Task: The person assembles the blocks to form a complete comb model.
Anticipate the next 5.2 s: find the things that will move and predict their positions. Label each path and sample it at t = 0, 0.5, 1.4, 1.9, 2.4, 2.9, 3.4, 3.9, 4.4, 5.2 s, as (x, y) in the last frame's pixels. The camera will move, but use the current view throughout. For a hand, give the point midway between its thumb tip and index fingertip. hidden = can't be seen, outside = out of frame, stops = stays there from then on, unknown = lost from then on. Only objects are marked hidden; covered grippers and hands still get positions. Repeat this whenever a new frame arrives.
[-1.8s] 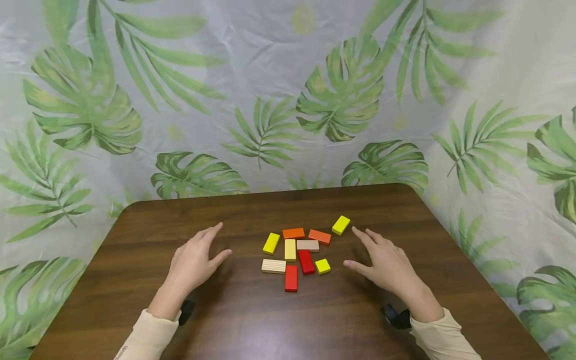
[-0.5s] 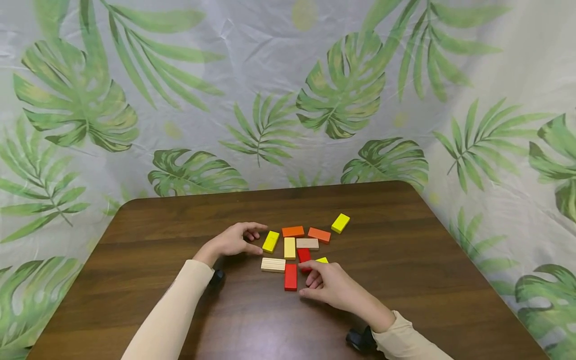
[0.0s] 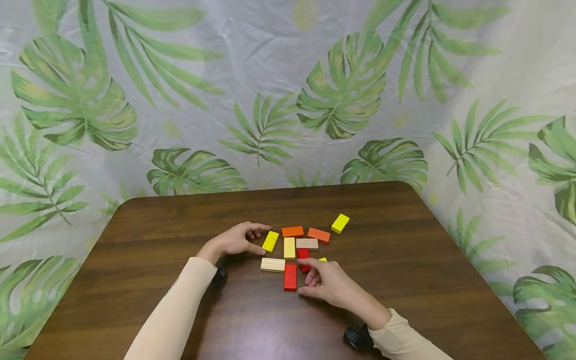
bright yellow rectangular block: (270, 241) (270, 241) (266, 240) (237, 234) stops
red rectangular block: (290, 276) (290, 276) (290, 276) (290, 276) (290, 276) (290, 279) (289, 278) (278, 263) (256, 260) (239, 256)
left hand: (275, 238) (275, 238) (271, 238) (244, 233) stops
right hand: (302, 274) (301, 276) (301, 276) (299, 276) (299, 277) (300, 279) (300, 278) (289, 264) (267, 260) (249, 255)

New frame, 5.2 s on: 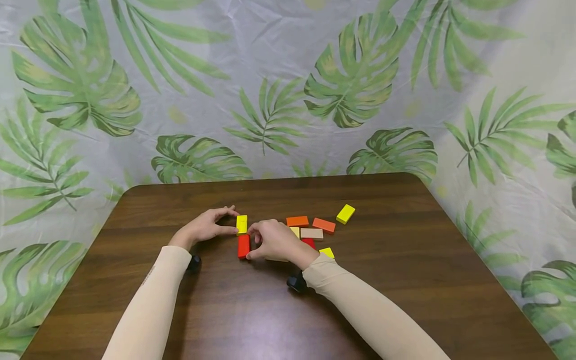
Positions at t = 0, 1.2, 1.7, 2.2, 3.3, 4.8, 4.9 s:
right hand: (254, 245) (249, 244) (250, 246) (254, 245) (278, 254) (285, 263) (285, 263)

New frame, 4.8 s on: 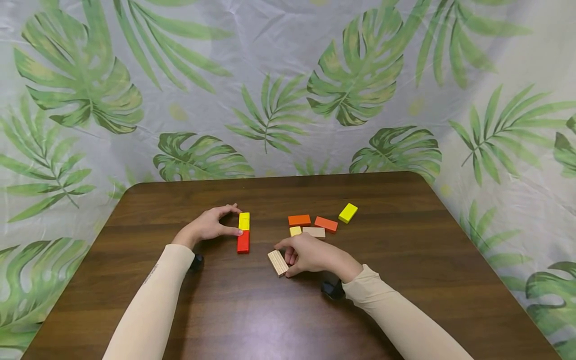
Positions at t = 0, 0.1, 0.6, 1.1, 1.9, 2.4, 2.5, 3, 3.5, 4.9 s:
striped natural wood block: (278, 262) (278, 262) (277, 263) (274, 262) (265, 256) (254, 256) (252, 256) (244, 256) (240, 259) (243, 262)
right hand: (286, 262) (287, 262) (286, 263) (284, 263) (274, 256) (263, 256) (261, 256) (253, 258) (250, 260) (251, 264)

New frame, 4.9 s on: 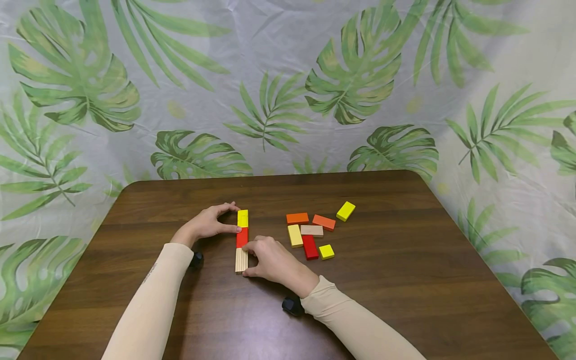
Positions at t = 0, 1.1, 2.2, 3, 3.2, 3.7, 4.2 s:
right hand: (250, 262) (250, 260) (303, 244) (336, 248) (336, 250) stops

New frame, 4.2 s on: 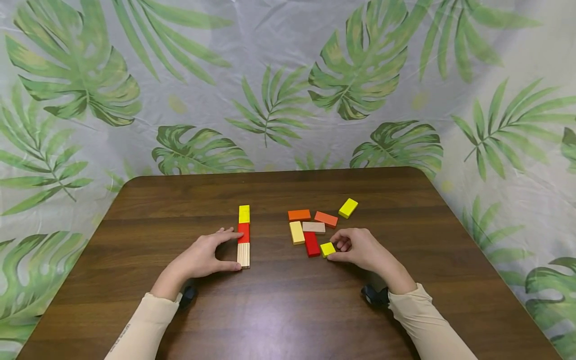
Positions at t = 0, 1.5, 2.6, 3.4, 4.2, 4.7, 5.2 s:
small yellow square block: (328, 249) (331, 242) (296, 250) (256, 267) (241, 269) stops
right hand: (335, 250) (341, 245) (308, 252) (268, 267) (255, 269) stops

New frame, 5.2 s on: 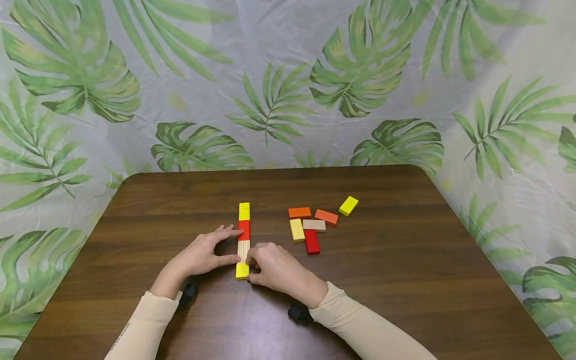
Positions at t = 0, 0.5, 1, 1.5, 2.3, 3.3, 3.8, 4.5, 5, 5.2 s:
right hand: (257, 270) (259, 270) (258, 270) (260, 266) (309, 239) (306, 234) stops

